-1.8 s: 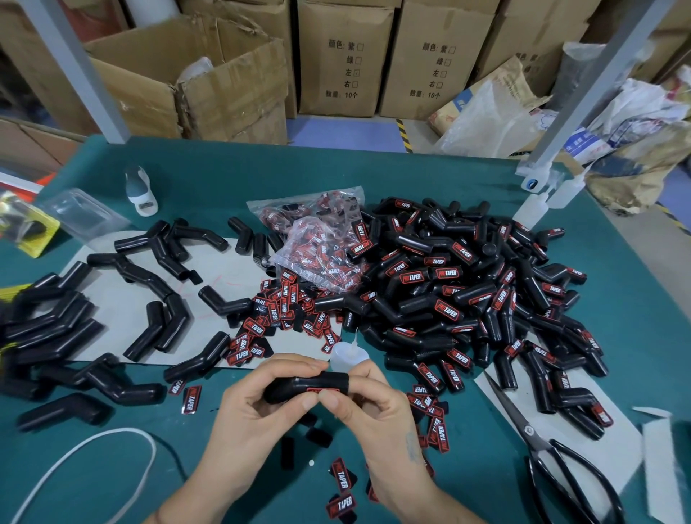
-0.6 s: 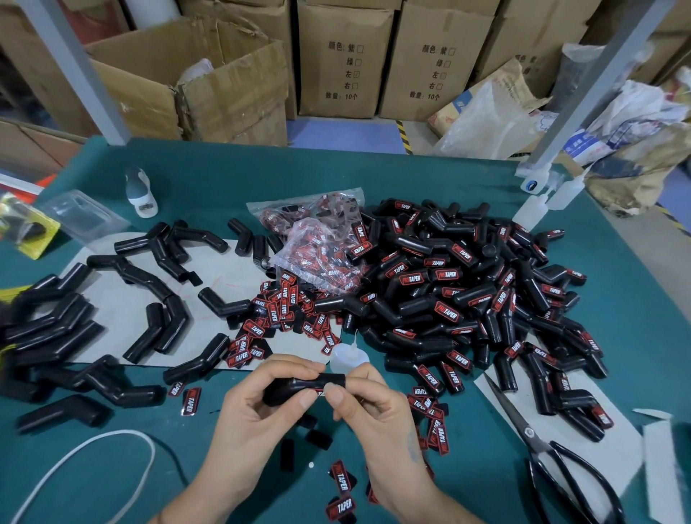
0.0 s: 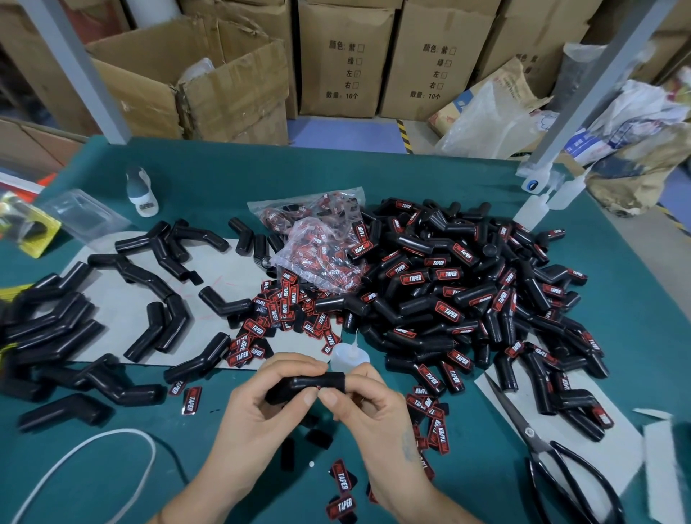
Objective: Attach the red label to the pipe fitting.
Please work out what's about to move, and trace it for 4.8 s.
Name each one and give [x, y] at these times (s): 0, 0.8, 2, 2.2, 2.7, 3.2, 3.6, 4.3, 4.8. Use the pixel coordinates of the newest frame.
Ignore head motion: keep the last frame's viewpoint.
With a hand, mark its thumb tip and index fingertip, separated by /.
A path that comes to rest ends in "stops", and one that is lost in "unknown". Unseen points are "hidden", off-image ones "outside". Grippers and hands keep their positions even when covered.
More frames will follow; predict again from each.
left hand: [315, 390]/[321, 370] [313, 394]/[324, 372] [311, 390]/[322, 367] [311, 389]/[323, 367] [311, 392]/[322, 370] [313, 394]/[319, 378] [310, 390]/[318, 373] [315, 395]/[316, 377] [305, 385]/[298, 365]
right hand: [312, 392]/[316, 400] [317, 392]/[321, 405] [326, 386]/[336, 418] [326, 388]/[336, 417] [326, 388]/[335, 418] [321, 389]/[326, 414] [332, 385]/[327, 414] [314, 394]/[314, 395] [322, 390]/[326, 404]

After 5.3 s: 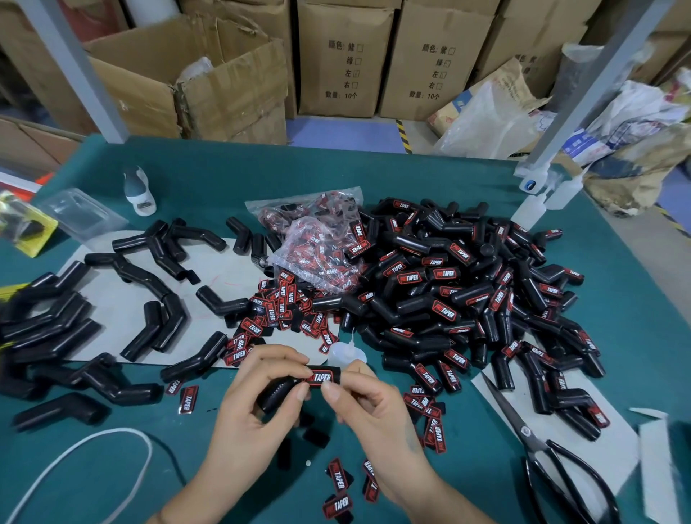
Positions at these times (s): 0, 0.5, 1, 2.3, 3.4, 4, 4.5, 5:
right hand: [323, 382]/[315, 399] [321, 389]/[315, 394] [329, 382]/[312, 382] [328, 384]/[322, 403] [331, 382]/[324, 406] [331, 384]/[326, 407] stops

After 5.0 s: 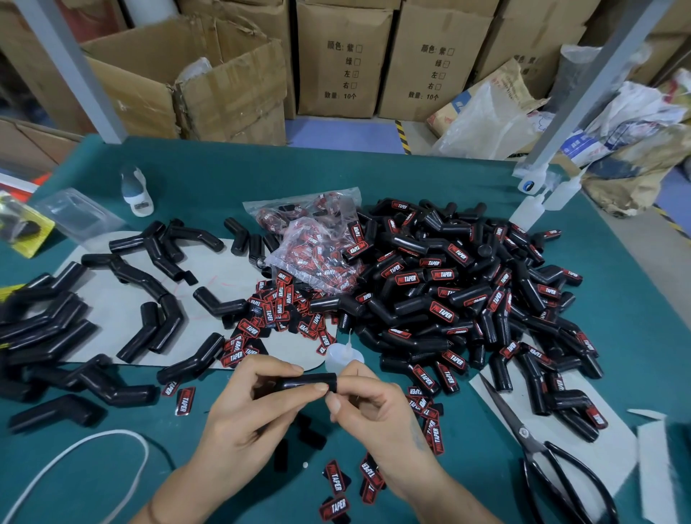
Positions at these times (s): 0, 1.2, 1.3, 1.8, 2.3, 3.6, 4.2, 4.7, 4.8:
left hand: [300, 393]/[318, 375] [299, 389]/[324, 374] [299, 391]/[324, 372] [301, 392]/[314, 375] [302, 393]/[306, 379] [304, 387]/[310, 376] [311, 397]/[314, 388] stops
right hand: [323, 396]/[324, 414] [322, 397]/[311, 393] [322, 397]/[311, 393] [321, 400]/[310, 390] [321, 399]/[314, 404] [326, 388]/[313, 390] [320, 395]/[310, 395] [323, 390]/[330, 421] [324, 392]/[340, 427]

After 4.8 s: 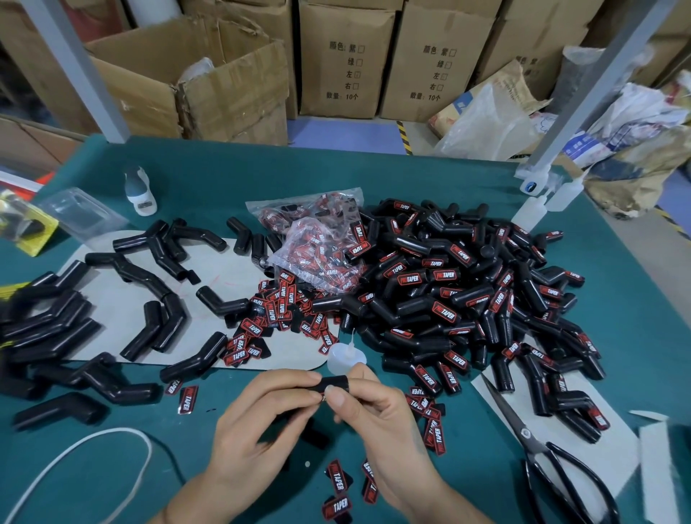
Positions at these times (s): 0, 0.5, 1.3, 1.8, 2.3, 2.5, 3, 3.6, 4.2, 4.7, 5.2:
left hand: [314, 401]/[317, 390] [307, 392]/[317, 382] [314, 398]/[322, 389] [314, 400]/[321, 389] [314, 399]/[321, 388] [314, 398]/[321, 389] [315, 398]/[320, 387] [314, 398]/[319, 388] [315, 399]/[320, 387] [316, 402]/[296, 369] [320, 408]/[303, 374]
right hand: [327, 390]/[342, 425] [333, 379]/[332, 417] [335, 377]/[340, 422] [338, 379]/[341, 421] [337, 378]/[341, 422] [336, 381]/[341, 424] [337, 378]/[340, 422] [338, 378]/[341, 422] [335, 381]/[338, 422] [324, 392]/[316, 407] [323, 393]/[316, 401]

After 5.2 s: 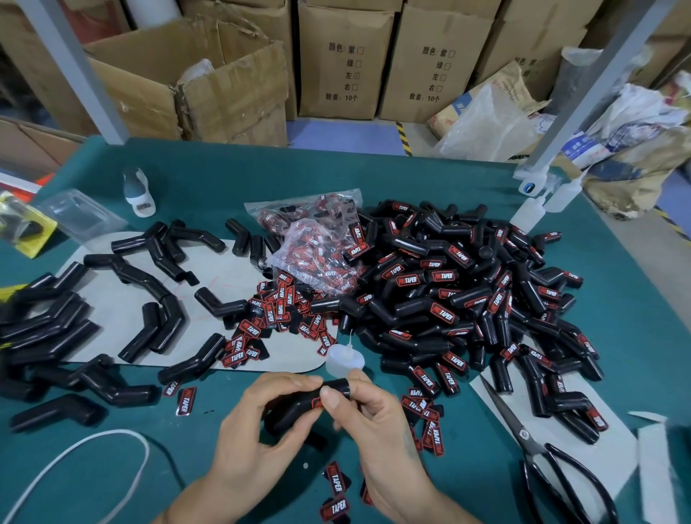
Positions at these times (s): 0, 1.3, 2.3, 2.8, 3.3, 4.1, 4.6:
black pipe fitting with red label: [304, 402] [287, 401] [292, 399] [298, 396] [298, 393] [307, 403] [308, 402]
left hand: [318, 410]/[301, 375] [317, 405]/[318, 393] [308, 399]/[318, 377] [300, 395]/[323, 373] [302, 393]/[324, 364] [309, 405]/[300, 376] [311, 408]/[298, 375]
right hand: [321, 395]/[314, 402] [308, 413]/[324, 435] [313, 413]/[301, 406] [316, 407]/[305, 398] [320, 402]/[307, 384] [311, 410]/[309, 405] [314, 412]/[305, 398]

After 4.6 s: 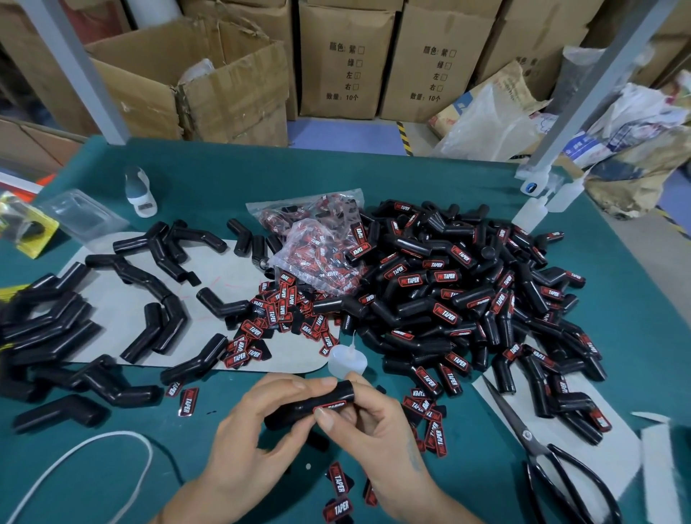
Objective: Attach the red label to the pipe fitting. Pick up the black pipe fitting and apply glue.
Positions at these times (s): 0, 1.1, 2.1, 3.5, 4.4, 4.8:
black pipe fitting with red label: [311, 403] [297, 388] [289, 402] [380, 338] hidden hidden
plain black pipe fitting: [219, 308] [219, 308] [219, 308] [219, 308] [213, 318] [239, 327]
left hand: [314, 409]/[301, 377] [305, 394]/[310, 380] [310, 394]/[315, 380] [276, 378]/[285, 334] [226, 336]/[219, 303] [227, 331]/[245, 312]
right hand: [317, 413]/[307, 399] [334, 389]/[312, 395] [326, 393]/[315, 413] [403, 353]/[435, 328] [373, 352]/[376, 316] [347, 371]/[350, 356]

